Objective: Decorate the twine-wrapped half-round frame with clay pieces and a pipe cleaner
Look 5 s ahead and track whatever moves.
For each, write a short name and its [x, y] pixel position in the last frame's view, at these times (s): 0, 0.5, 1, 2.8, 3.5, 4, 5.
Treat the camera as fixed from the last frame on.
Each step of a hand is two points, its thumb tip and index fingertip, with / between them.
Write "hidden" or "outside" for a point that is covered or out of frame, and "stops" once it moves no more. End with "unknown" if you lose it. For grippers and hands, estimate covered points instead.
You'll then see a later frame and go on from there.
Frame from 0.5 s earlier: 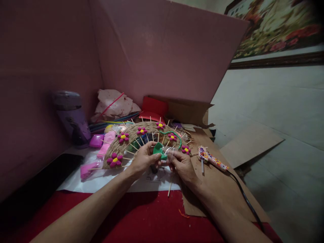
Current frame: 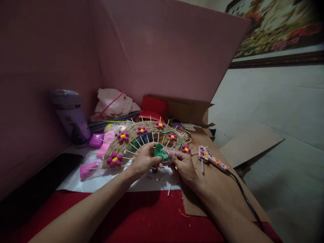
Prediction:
right hand: [168, 153]/[163, 156] [166, 156]/[162, 158] [165, 156]/[160, 152] [163, 160]/[166, 166] [163, 158]/[163, 157] [164, 159]/[164, 161] [170, 153]/[169, 152]

